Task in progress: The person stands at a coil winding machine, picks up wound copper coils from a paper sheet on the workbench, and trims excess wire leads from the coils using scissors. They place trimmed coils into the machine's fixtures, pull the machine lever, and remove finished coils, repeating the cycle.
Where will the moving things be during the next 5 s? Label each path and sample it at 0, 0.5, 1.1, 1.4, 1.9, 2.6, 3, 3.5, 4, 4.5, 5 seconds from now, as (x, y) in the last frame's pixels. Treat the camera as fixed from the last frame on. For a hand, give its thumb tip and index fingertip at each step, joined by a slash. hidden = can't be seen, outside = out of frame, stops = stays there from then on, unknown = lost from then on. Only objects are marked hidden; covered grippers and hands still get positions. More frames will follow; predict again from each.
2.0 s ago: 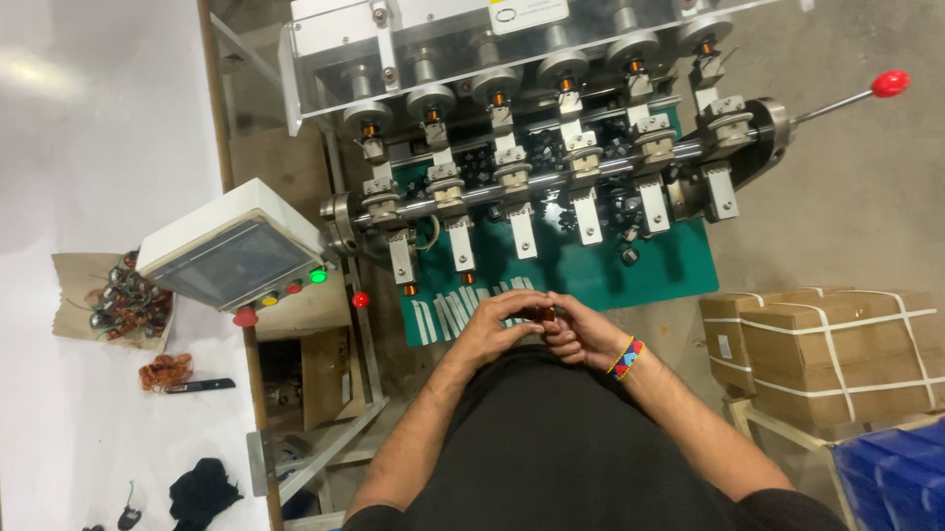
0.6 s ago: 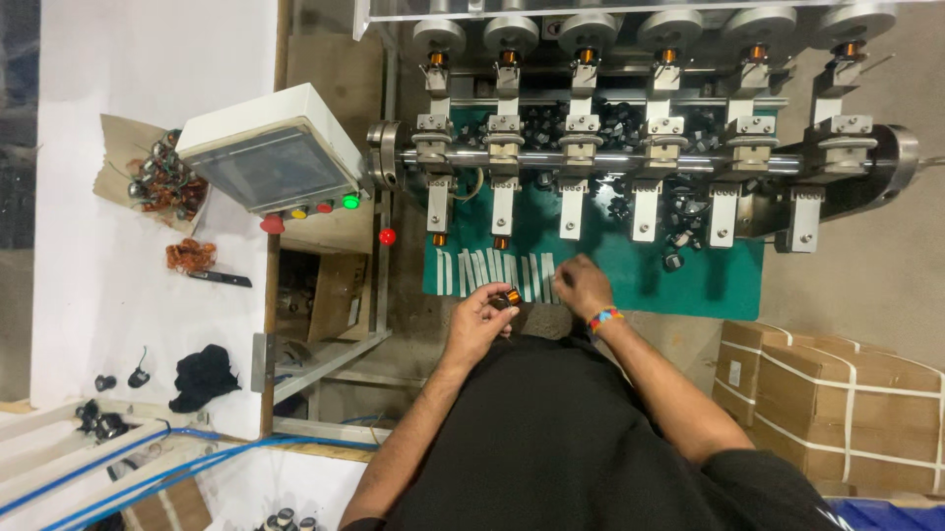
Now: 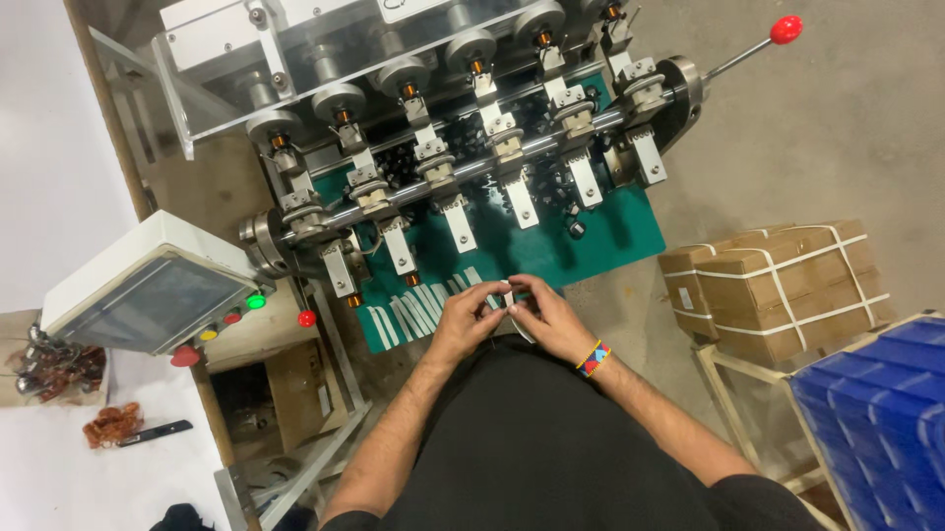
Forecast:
copper coil on black bobbin: (501, 299) (536, 284) (534, 289) (543, 288) hidden hidden hidden hidden hidden hidden hidden
copper coil on black bobbin: (412, 279) (412, 279) (412, 279) (412, 279) (412, 279) (456, 318) (481, 274) (510, 276) (453, 322) (453, 304) (494, 289)
white tape strip: (514, 313) (548, 278) (542, 284) hidden hidden hidden hidden hidden hidden hidden hidden
white tape strip: (474, 276) (474, 276) (474, 276) (474, 276) (474, 276) (474, 276) (474, 276) (474, 276) (474, 276) (470, 320) (511, 297)
left hand: (499, 312)/(505, 287) (524, 291)/(533, 277) (541, 293)/(528, 276) (515, 282)/(505, 283) (387, 279)/(383, 278) (453, 339)/(456, 314) (483, 290)/(476, 263) (517, 286)/(505, 262) (461, 325)/(445, 306) (459, 317)/(448, 287) (503, 296)/(502, 271)
right hand: (513, 314)/(516, 292) (553, 276)/(554, 272) (548, 281)/(540, 271) (548, 292)/(542, 278) (487, 278)/(485, 258) (464, 293)/(479, 323) (515, 300)/(510, 314) (526, 302)/(529, 304) (466, 266)/(464, 250) (467, 322)/(462, 305) (527, 313)/(525, 312)

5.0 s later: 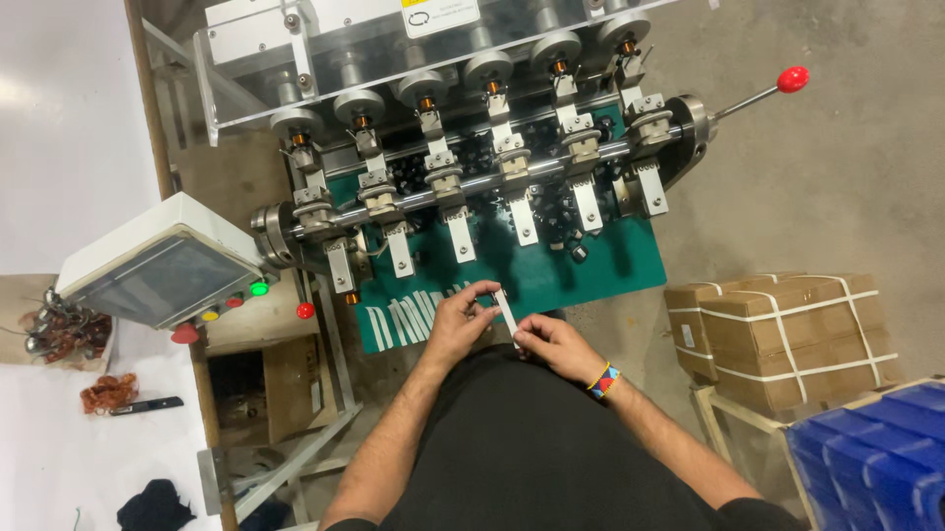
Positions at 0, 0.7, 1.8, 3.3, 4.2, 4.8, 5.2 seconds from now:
copper coil on black bobbin: (489, 304) (529, 314) hidden (535, 279) hidden hidden hidden
copper coil on black bobbin: (351, 298) (351, 298) (351, 298) (491, 292) (415, 336) (485, 309) (495, 294)
white tape strip: (506, 314) (530, 314) hidden hidden hidden hidden hidden
white tape strip: hidden hidden (434, 297) hidden (446, 304) (496, 329) (508, 296)
left hand: (496, 311)/(498, 287) (534, 324)/(516, 283) (333, 301)/(340, 299) (497, 296)/(488, 280) (423, 345)/(415, 324) (484, 322)/(486, 299) (503, 304)/(500, 281)
right hand: (518, 331)/(517, 330) (538, 300)/(536, 294) (368, 304)/(366, 296) (517, 320)/(515, 312) (440, 290)/(440, 286) (496, 313)/(497, 289) (524, 316)/(521, 317)

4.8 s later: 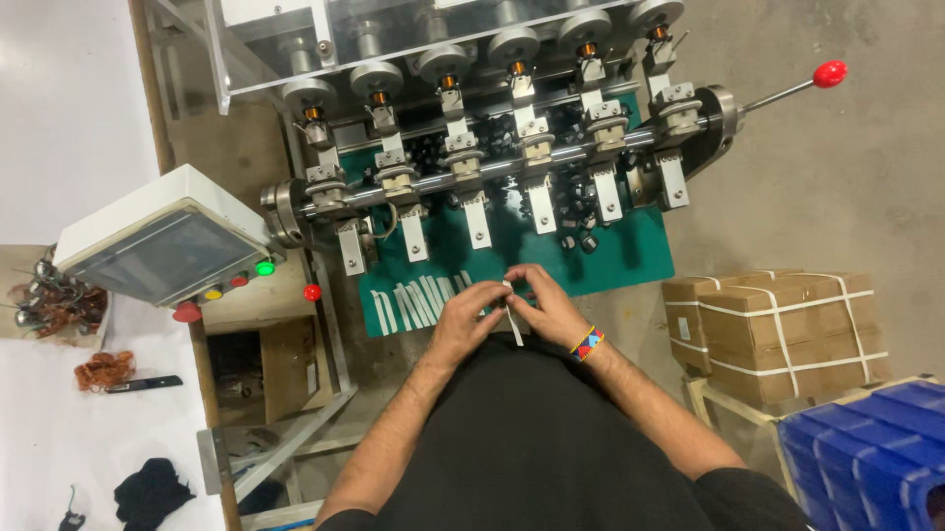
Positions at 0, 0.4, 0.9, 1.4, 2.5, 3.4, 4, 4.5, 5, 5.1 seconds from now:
copper coil on black bobbin: (501, 296) (512, 282) (494, 295) (478, 310) (515, 289) (489, 309) (572, 284) hidden hidden hidden
white tape strip: (512, 317) (525, 285) (516, 300) (486, 306) hidden hidden hidden hidden hidden hidden
left hand: (501, 310)/(504, 287) (520, 292)/(518, 270) (504, 300)/(502, 278) (464, 312)/(478, 301) (516, 306)/(498, 264) (488, 317)/(483, 309) (482, 303)/(469, 283) (561, 232)/(530, 178) (571, 219)/(556, 178) (566, 233)/(543, 188)
right hand: (511, 301)/(512, 277) (538, 305)/(534, 305) (525, 309)/(526, 321) (491, 299)/(490, 297) (527, 292)/(528, 279) (497, 320)/(492, 294) (563, 275)/(571, 269) (613, 310)/(615, 292) (660, 354)/(660, 351) (656, 350)/(656, 348)

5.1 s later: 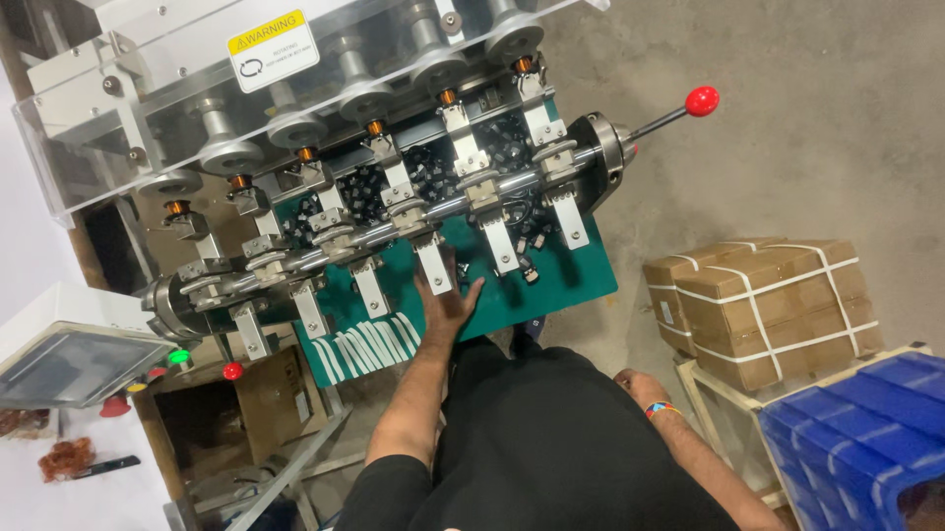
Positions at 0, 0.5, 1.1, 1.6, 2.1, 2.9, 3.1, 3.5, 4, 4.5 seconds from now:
handful of black bobbins: hidden hidden hidden (460, 326) (507, 342) (525, 333) (513, 337) (503, 322) (482, 342) (445, 336)
empty black bobbin: hidden hidden hidden hidden hidden (577, 283) (582, 258) stops
left hand: (486, 271)/(450, 231) (474, 273)/(459, 228) (454, 244)/(450, 232) (449, 286)/(476, 267) (505, 307)/(520, 303) (536, 306)/(543, 294) (521, 311)/(520, 295) (529, 320)/(519, 295) (491, 320)/(487, 300) (469, 330)/(463, 306)
right hand: (602, 376)/(604, 371) (597, 384)/(596, 382) (571, 376)/(574, 373) (471, 304)/(475, 288) (508, 303)/(509, 279) (569, 288)/(564, 277) (575, 260)/(568, 252) (563, 260)/(551, 258) (509, 282)/(508, 273) (477, 305)/(467, 308)

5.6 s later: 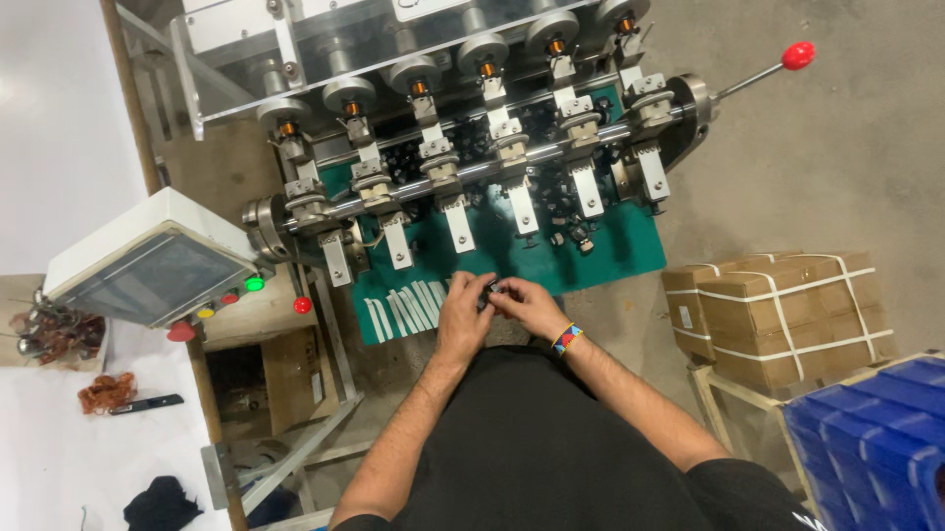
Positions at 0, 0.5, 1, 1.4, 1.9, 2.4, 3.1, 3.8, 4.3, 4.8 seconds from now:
handful of black bobbins: (481, 299) (441, 309) (416, 307) (400, 312) (380, 335) hidden hidden hidden hidden hidden
empty black bobbin: (493, 292) (529, 239) stops
empty black bobbin: hidden (449, 297) (466, 265) (467, 255) stops
empty black bobbin: hidden hidden hidden (412, 291) (404, 278) (406, 271) stops
handful of taped coils: hidden hidden hidden hidden (560, 241) (560, 241) (560, 241) (568, 221) (595, 216) (590, 231)
left hand: (494, 301)/(491, 274) (461, 305)/(453, 276) (431, 309)/(427, 285) (414, 305)/(413, 287) (387, 325)/(388, 310) (339, 309)/(358, 304) (389, 373)/(391, 388) (375, 389)/(373, 410) (443, 359)/(439, 369) (471, 370)/(464, 381)
right hand: (484, 291)/(481, 287) (456, 292)/(452, 286) (467, 262)/(463, 260) (410, 298)/(409, 288) (399, 274)/(402, 273) (349, 301)/(348, 296) (457, 284)/(472, 257) (544, 230)/(560, 204) (569, 237)/(580, 217) (579, 249)/(576, 227)

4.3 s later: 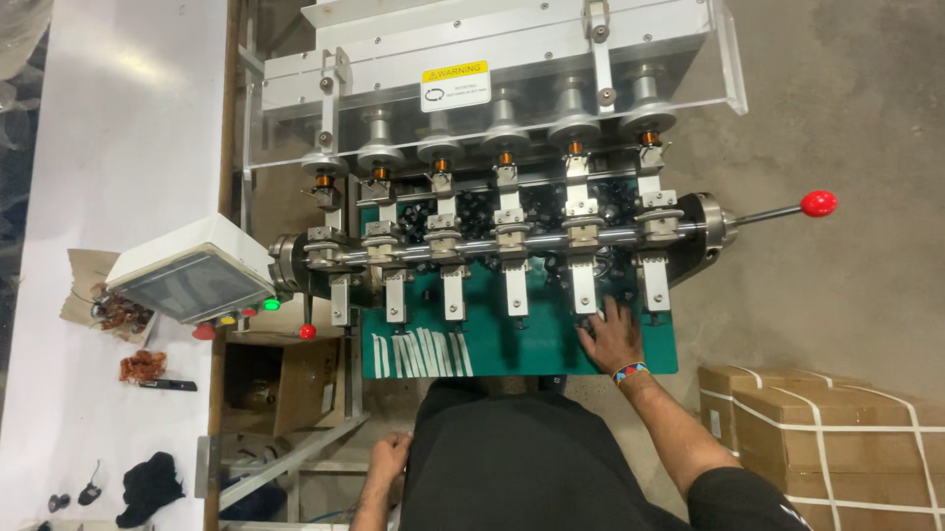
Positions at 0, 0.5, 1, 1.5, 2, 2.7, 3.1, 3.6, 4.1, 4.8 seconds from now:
handful of taped coils: (601, 310) (594, 324) (589, 324) (453, 397) outside outside outside outside hidden hidden
left hand: (420, 417)/(417, 425) (445, 436)/(438, 443) (432, 451)/(428, 449) (395, 488)/(399, 496) outside outside outside outside (389, 482)/(397, 472) (368, 471)/(369, 465)
right hand: (572, 324)/(587, 307) (579, 339)/(580, 316) (569, 301)/(566, 295) (429, 376)/(426, 385) outside outside/(260, 521) (437, 409)/(441, 390) (483, 428)/(481, 418) (485, 435)/(483, 418) (377, 264)/(369, 247)

